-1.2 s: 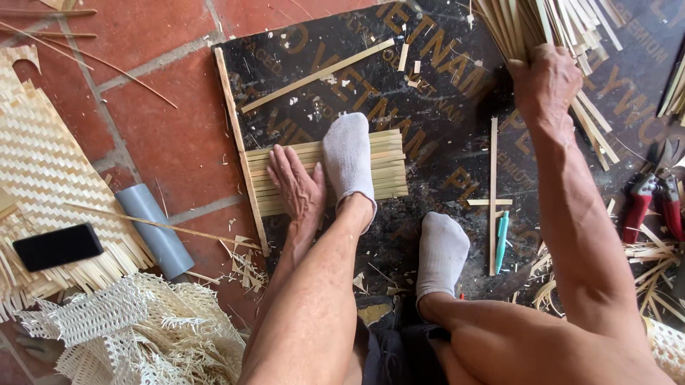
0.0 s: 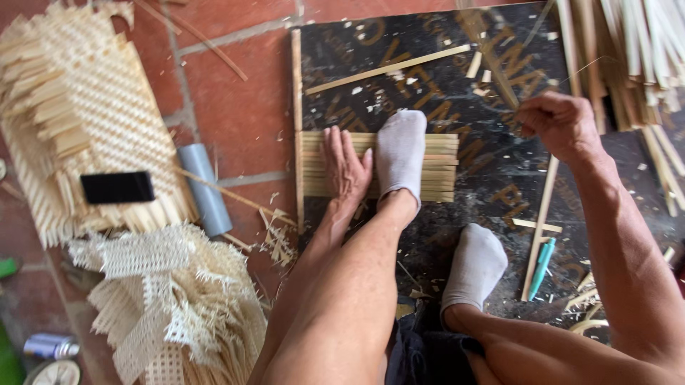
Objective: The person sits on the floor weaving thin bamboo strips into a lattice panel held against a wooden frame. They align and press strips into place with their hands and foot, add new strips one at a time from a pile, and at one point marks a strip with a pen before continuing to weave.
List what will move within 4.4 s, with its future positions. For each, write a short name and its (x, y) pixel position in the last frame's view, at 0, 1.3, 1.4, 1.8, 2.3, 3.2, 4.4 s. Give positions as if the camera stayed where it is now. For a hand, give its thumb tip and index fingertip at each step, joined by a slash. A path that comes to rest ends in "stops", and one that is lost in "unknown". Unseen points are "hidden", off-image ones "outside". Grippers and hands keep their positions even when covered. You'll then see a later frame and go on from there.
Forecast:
thin bamboo strip: (488, 56) (572, 48) (569, 54) (569, 54) hidden hidden hidden
thin bamboo strip: hidden hidden hidden hidden (591, 27) (382, 117) (375, 126)
right hand: (522, 109)/(518, 108) (536, 72)/(541, 85) (569, 69)/(591, 64) (565, 85)/(577, 106) (564, 76)/(566, 79) (456, 107)/(445, 108) (475, 33)/(463, 27)

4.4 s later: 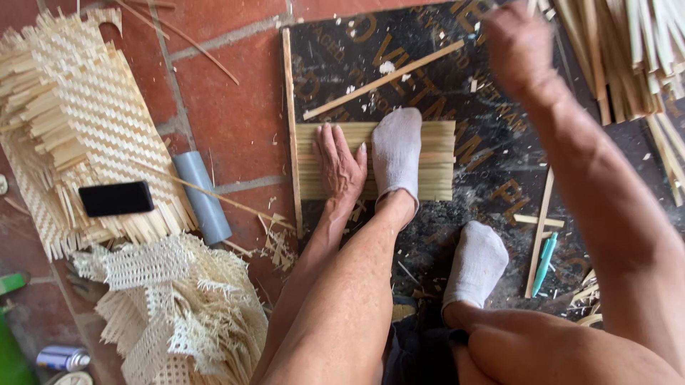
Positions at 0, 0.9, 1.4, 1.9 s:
thin bamboo strip: hidden (586, 35) (575, 26) (373, 57)
right hand: (469, 25)/(456, 20) (591, 49)/(606, 54) (586, 62)/(577, 66) (433, 83)/(431, 79)

